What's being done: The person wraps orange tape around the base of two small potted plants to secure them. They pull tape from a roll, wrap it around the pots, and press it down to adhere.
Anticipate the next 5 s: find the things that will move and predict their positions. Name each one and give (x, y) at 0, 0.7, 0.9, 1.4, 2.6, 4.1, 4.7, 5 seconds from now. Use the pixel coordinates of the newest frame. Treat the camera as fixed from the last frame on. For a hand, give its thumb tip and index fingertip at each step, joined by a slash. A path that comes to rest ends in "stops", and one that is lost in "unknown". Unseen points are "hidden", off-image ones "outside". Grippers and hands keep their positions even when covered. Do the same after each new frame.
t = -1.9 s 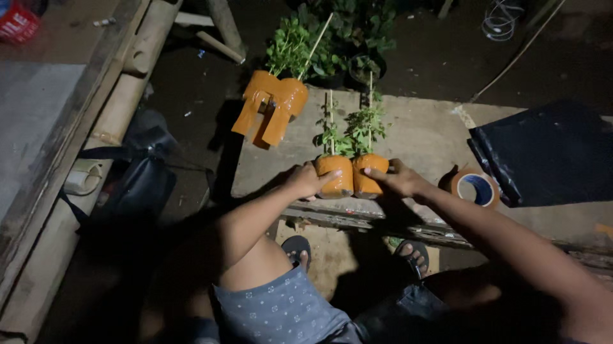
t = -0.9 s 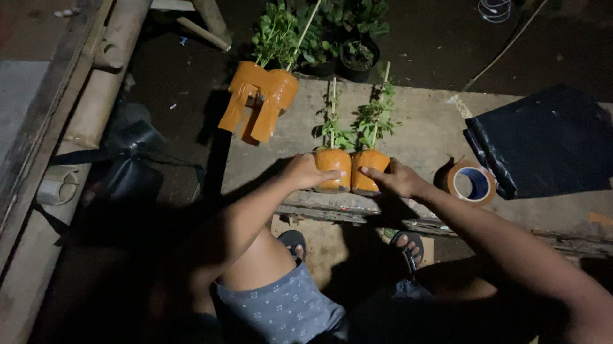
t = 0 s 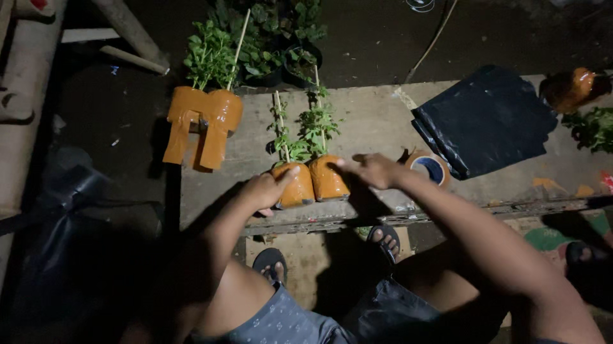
orange-wrapped seedling with stake: (293, 183) (302, 185) (303, 185) (300, 184) (303, 180) (308, 178) (313, 180) (315, 181)
orange-wrapped bushier seedling with stake: (329, 178) (336, 174) (336, 174) (336, 174) (340, 171) stops
left hand: (298, 171)/(282, 182) (302, 180)/(294, 186) (305, 180)/(288, 197) (307, 179)/(295, 178) (312, 176)/(307, 168) (304, 173)/(294, 176) (315, 176)/(306, 169) (310, 179)/(287, 171)
right hand: (339, 161)/(357, 164) (345, 167)/(344, 158) (356, 167)/(357, 158) (384, 138)/(393, 120) (334, 173)/(349, 144) (346, 155)/(364, 143) (342, 161)/(356, 164) (388, 149)/(393, 147)

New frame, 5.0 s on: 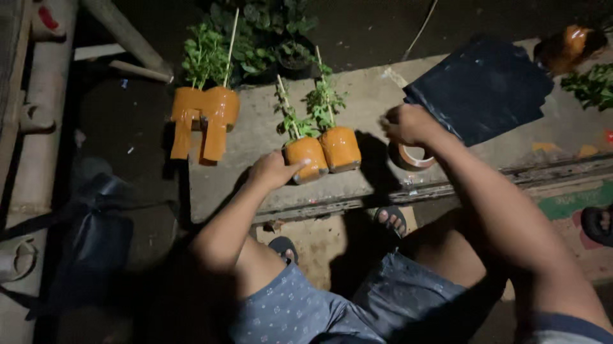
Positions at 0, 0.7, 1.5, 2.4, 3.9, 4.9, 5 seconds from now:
orange-wrapped seedling with stake: (306, 159) (308, 159) (290, 152) stops
roll of orange tape: (415, 153) (419, 146) (347, 103) (335, 129) (335, 142) (321, 222) (318, 222)
left hand: (308, 164)/(287, 159) (308, 163)/(293, 162) (271, 123)/(269, 125) (285, 150)/(276, 113) (318, 140)/(319, 131) (304, 144)/(305, 144) (303, 145)/(303, 144)
right hand: (381, 127)/(387, 126) (403, 147)/(411, 135) (366, 141)/(356, 127) (368, 155)/(340, 141) (346, 181)/(340, 156) (327, 221)/(323, 223) (323, 223)/(320, 224)

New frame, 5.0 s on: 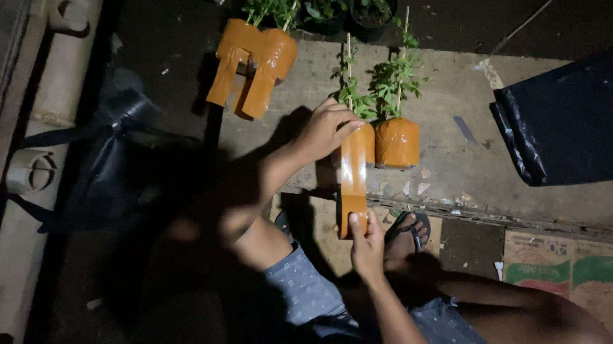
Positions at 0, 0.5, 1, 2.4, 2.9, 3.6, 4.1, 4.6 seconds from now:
roll of orange tape: (352, 217) (350, 216) (352, 214) (344, 212) (344, 213) (347, 232) (349, 243) (355, 250)
left hand: (358, 124)/(359, 122) (360, 128)/(357, 122) (361, 126)/(359, 119) (367, 100)/(357, 66) (373, 113)/(357, 80) (388, 116)/(365, 89) (333, 203)/(318, 181) (365, 252)/(358, 227)
right hand: (354, 214)/(348, 214) (352, 215)/(346, 212) (354, 213)/(349, 209) (343, 207)/(338, 208) (343, 210)/(340, 206) (355, 225)/(347, 226) (370, 235)/(354, 226) (424, 203)/(407, 213)

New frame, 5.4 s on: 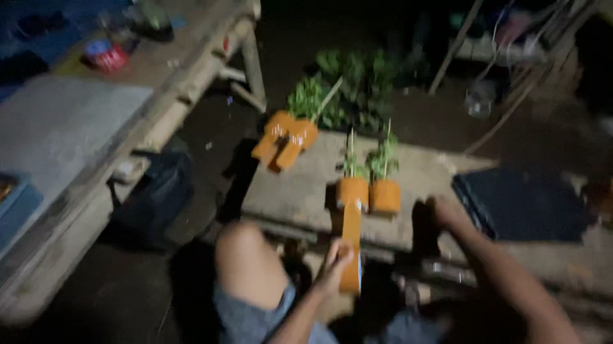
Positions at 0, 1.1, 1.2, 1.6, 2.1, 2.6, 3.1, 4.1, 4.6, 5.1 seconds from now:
roll of orange tape: (350, 269) (358, 282) (355, 284) (356, 288) (359, 285) (359, 287) (360, 287) (351, 296) (386, 246) (376, 253)
small cutter blade: hidden hidden hidden hidden (360, 189) (363, 221) (366, 252) (417, 245) (443, 241) (443, 241)
left hand: (353, 248)/(353, 241) (363, 264)/(347, 249) (359, 267)/(342, 252) (364, 272)/(346, 257) (366, 274)/(360, 259) (365, 275)/(350, 261) (365, 277)/(350, 255) (366, 294)/(362, 267) (376, 220)/(371, 206) (373, 225)/(366, 209)
right hand: (423, 210)/(420, 197) (433, 224)/(437, 218) (432, 222)/(434, 216) (433, 223)/(437, 218) (365, 194)/(359, 195) (388, 238)/(383, 225) (385, 265)/(388, 267) (438, 238)/(441, 226) (392, 275)/(385, 256) (379, 282)/(375, 263)

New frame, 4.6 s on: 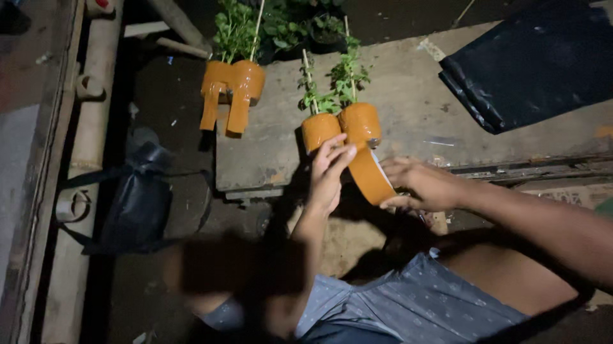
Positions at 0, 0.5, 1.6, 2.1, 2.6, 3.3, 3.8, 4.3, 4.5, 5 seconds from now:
roll of orange tape: (372, 176) (366, 183) (373, 188) (373, 187) (372, 186) (372, 187) (374, 188) (376, 191) (379, 211) (378, 208)
left hand: (353, 151)/(346, 134) (356, 154)/(345, 137) (360, 111)/(357, 94) (347, 103)/(349, 84) (367, 82)/(347, 54) (375, 93)/(356, 62) (383, 100)/(368, 70) (381, 102)/(369, 73) (384, 98)/(371, 71) (390, 92)/(367, 68)
right hand: (384, 207)/(373, 188) (374, 215)/(367, 195) (369, 189)/(366, 183) (370, 186)/(364, 182) (366, 185)/(363, 179) (367, 189)/(362, 186) (371, 187)/(364, 188) (369, 200)/(369, 187) (374, 202)/(383, 208) (371, 206)/(376, 207)

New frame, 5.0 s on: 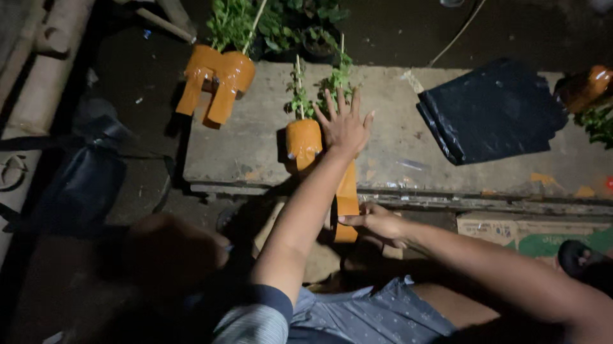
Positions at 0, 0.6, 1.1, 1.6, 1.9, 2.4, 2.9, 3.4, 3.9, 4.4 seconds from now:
roll of orange tape: (347, 220) (349, 226) (351, 224) (352, 233) (356, 234) stops
small cutter blade: (412, 164) (412, 164) (412, 164) (412, 164) (412, 164) (412, 164) (405, 165) (370, 192) (364, 192) (415, 161)
left hand: (372, 113)/(355, 87) (374, 115)/(357, 90) (377, 112)/(361, 85) (378, 110)/(360, 83) (336, 142)/(329, 125) (360, 243)/(349, 216) (359, 237)/(345, 218) (363, 237)/(348, 216) (365, 236)/(350, 215) (367, 237)/(363, 217)
right hand: (341, 217)/(344, 219) (348, 219)/(341, 225) (350, 212)/(341, 222) (350, 221)/(348, 227) (367, 239)/(358, 225) (374, 231)/(367, 234) (418, 167)/(420, 162) (392, 205)/(380, 200) (392, 213)/(379, 209) (424, 163)/(421, 158)

